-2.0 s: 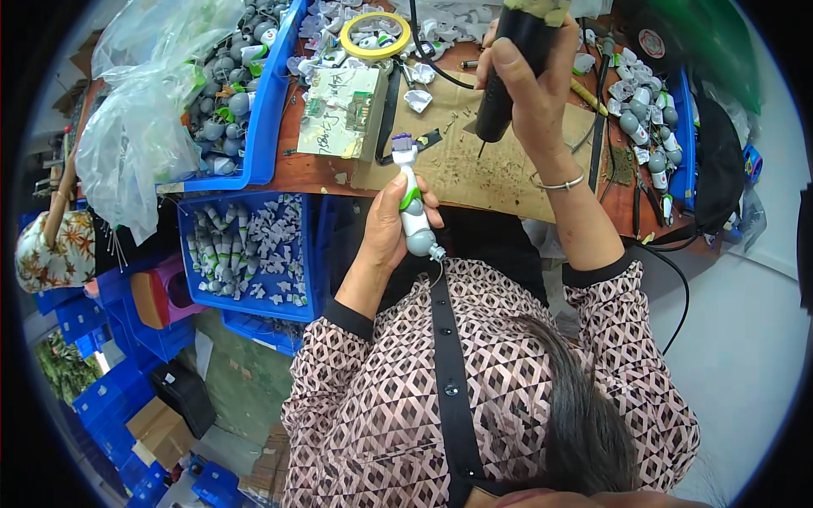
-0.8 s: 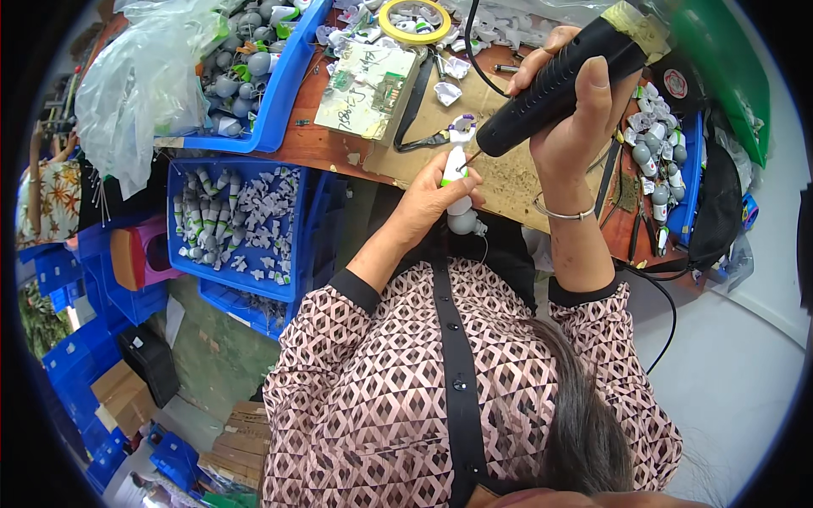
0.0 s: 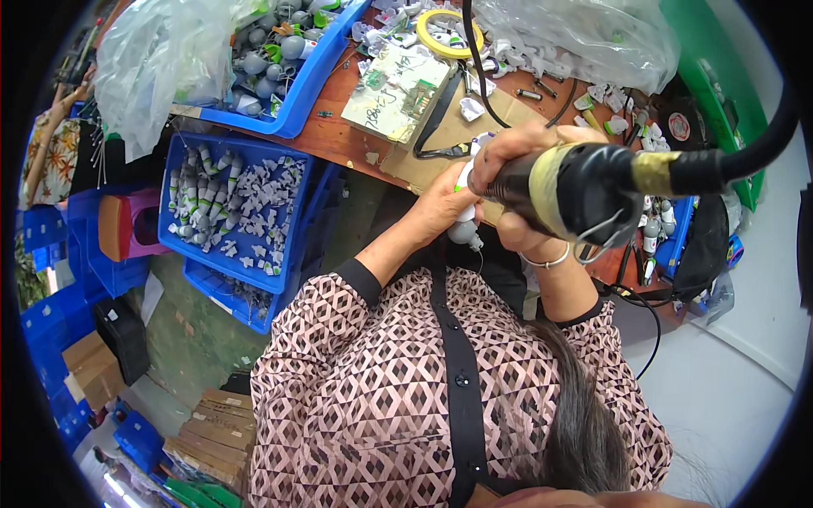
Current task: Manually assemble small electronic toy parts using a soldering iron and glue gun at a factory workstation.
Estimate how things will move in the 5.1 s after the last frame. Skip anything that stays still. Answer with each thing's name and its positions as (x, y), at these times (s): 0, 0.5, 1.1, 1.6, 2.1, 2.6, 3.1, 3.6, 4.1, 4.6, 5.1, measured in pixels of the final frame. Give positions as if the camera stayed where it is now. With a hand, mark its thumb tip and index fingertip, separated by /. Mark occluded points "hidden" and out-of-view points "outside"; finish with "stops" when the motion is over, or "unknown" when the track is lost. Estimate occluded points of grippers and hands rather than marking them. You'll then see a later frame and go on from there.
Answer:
black electric screwdriver: (553, 188) (556, 182) (660, 159) (576, 117) (570, 121) (583, 139) stops
white, green and grey toy figure: (466, 190) (463, 192) (466, 187) (435, 185) (442, 183) (402, 150) (398, 170) (375, 129) (389, 116) (393, 113) (413, 101)
left hand: (484, 186)/(485, 171) (479, 189)/(484, 172) (482, 208)/(478, 164) (429, 158)/(457, 156) (438, 163)/(458, 152) (410, 159)/(406, 120) (400, 176)/(397, 143) (360, 112)/(365, 90) (373, 89)/(382, 74) (382, 89)/(393, 76) (415, 81)/(409, 69)
right hand: (509, 228)/(503, 135) (491, 245)/(535, 126) (716, 194)/(663, 119) (559, 116)/(577, 87) (560, 123)/(577, 95) (472, 154)/(454, 160) (455, 116)/(442, 124) (437, 109)/(436, 127) (440, 96)/(438, 114) (437, 97)/(434, 117) (416, 123)/(434, 86)

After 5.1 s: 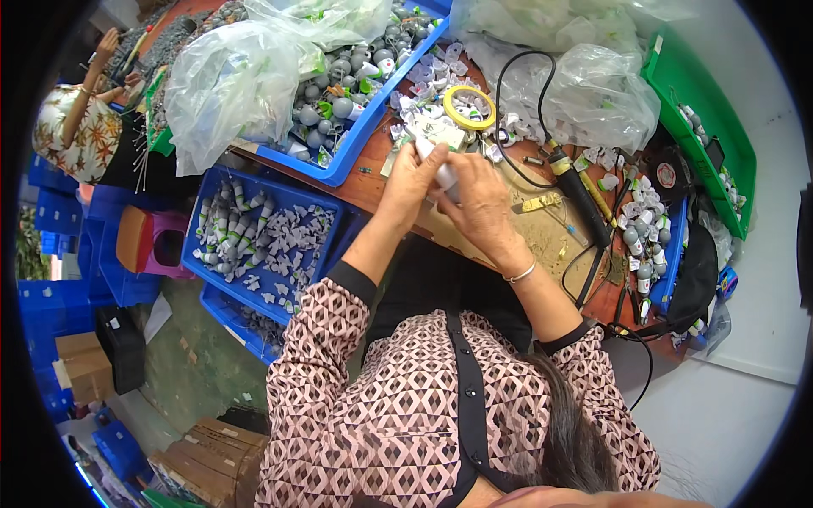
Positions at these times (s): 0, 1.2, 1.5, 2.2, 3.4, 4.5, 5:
white, green and grey toy figure: (438, 165) (415, 189) (415, 191) (289, 279) (256, 264) stops
bunch of small white plastic pieces: (292, 245) (292, 245) (292, 245) (292, 245) (305, 245) (318, 232) (312, 247)
left hand: (441, 148)/(436, 138) (413, 200)/(408, 169) (412, 199)/(409, 172) (280, 270)/(284, 270) (297, 255)/(282, 250) (314, 234)/(301, 226) (274, 272)/(266, 274)
right hand: (441, 183)/(456, 153) (455, 148)/(459, 165) (461, 154)/(461, 165) (511, 203)/(503, 208) (507, 219)/(502, 226) stops

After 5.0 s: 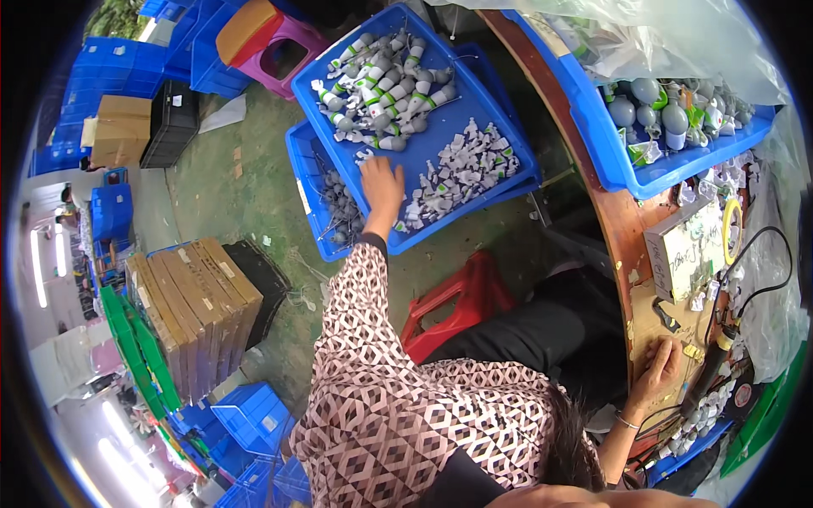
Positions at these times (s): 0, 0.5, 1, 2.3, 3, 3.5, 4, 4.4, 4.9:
left hand: (399, 166)/(388, 161) (428, 193)/(417, 183) (476, 213)/(473, 210) (513, 248)/(508, 243) (503, 252)/(501, 249) (499, 258)/(498, 253) (491, 262)/(491, 259) (488, 267)/(485, 265) (479, 268)/(474, 265)
right hand: (668, 340)/(656, 343) (674, 322)/(662, 325) (663, 313)/(657, 308) (735, 148)/(730, 146) (736, 96)/(727, 86) (682, 6)/(699, 13) unknown

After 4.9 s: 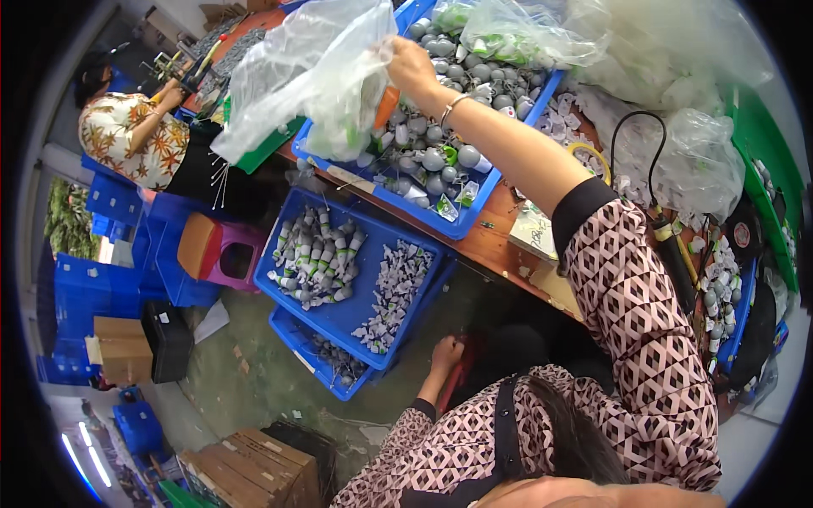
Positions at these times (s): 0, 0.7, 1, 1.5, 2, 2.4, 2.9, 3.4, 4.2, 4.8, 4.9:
large crumpled clear plastic bag of parts: (318, 79) (331, 90) stops
grey ball toy part with wired attachments: hidden hidden hidden (560, 77) (618, 248) (609, 253) (596, 281) (596, 281) (597, 285) (598, 251) (598, 252)
left hand: (459, 342)/(456, 343) (464, 333)/(464, 331) (442, 317)/(442, 312) (441, 273)/(445, 267) (605, 271)/(603, 233) (618, 254)/(622, 239) (597, 294)/(603, 271) (592, 290)/(605, 268) (596, 293)/(606, 270) (592, 261)/(603, 238) (592, 262)/(604, 239)
right hand: (371, 50)/(374, 53) (450, 64)/(430, 55) (480, 107)/(459, 100) (554, 97)/(560, 72) (609, 263)/(630, 239) (635, 285)/(654, 252) (640, 296)/(640, 288) (616, 226)/(618, 220) (574, 162)/(575, 150) (614, 299)/(623, 281) (611, 309)/(622, 290)

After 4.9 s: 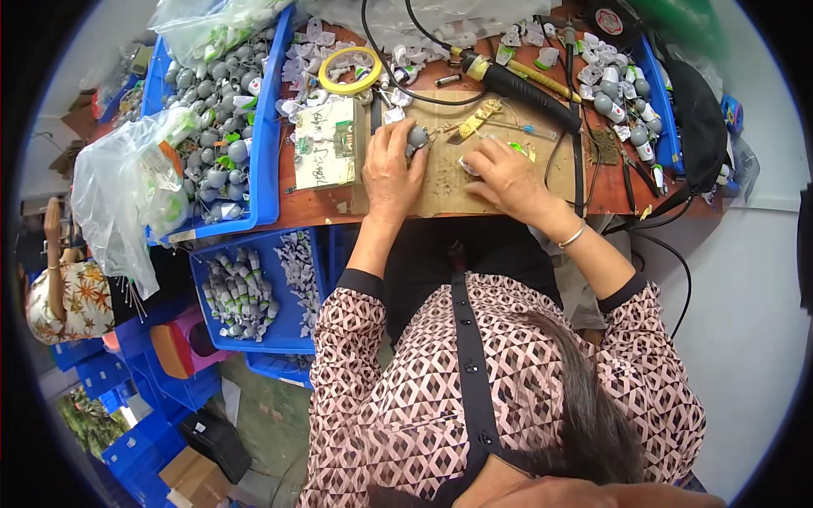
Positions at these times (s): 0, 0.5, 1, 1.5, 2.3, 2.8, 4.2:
small white plastic shell: (469, 165) (459, 165) (459, 165) (459, 165) (459, 165) (464, 168) (463, 184)
tiny red button: hidden hidden hidden hidden hidden (498, 148) (466, 187)
left hand: (420, 149)/(412, 120) (426, 156)/(419, 127) (427, 162)/(420, 142) (419, 160)/(413, 133) (425, 156)/(414, 122) (452, 179)/(463, 153) (466, 195)/(453, 175)
right hand: (473, 181)/(471, 156) (363, 62)/(362, 54) (303, 81)/(303, 75) (315, 41)/(317, 46) (452, 56)/(443, 50) (501, 132)/(483, 139) (471, 189)/(473, 179)

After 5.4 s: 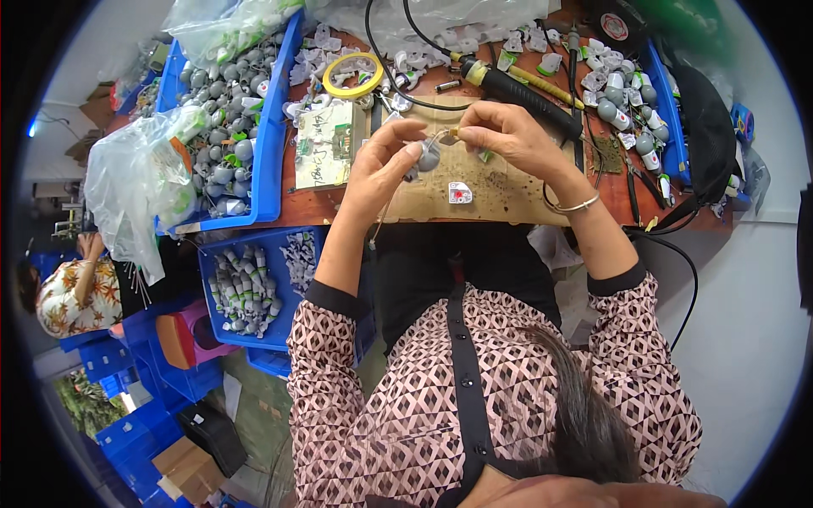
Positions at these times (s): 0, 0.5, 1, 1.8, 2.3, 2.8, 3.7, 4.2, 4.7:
grey ball toy part with wired attachments: (427, 157) (455, 245) (458, 258) (452, 234) (448, 225) (449, 226) (440, 221) (438, 224) (433, 222)
small white plastic shell: (460, 193) (460, 193) (460, 193) (458, 189) (458, 189) (458, 189) (441, 184) (439, 184) (434, 184)
left hand: (420, 149)/(424, 130) (457, 219)/(462, 213) (460, 225)/(465, 224) (452, 199)/(451, 202) (450, 194)/(445, 197) (451, 195)/(445, 198) (442, 187)/(447, 181) (439, 188)/(442, 185) (435, 189)/(438, 183)
right hand: (462, 133)/(471, 137) (481, 192)/(478, 217) (480, 203)/(477, 222) (466, 192)/(477, 192) (459, 186)/(477, 186) (459, 185)/(471, 180) (458, 183)/(449, 176) (453, 194)/(448, 187) (472, 224)/(463, 211)

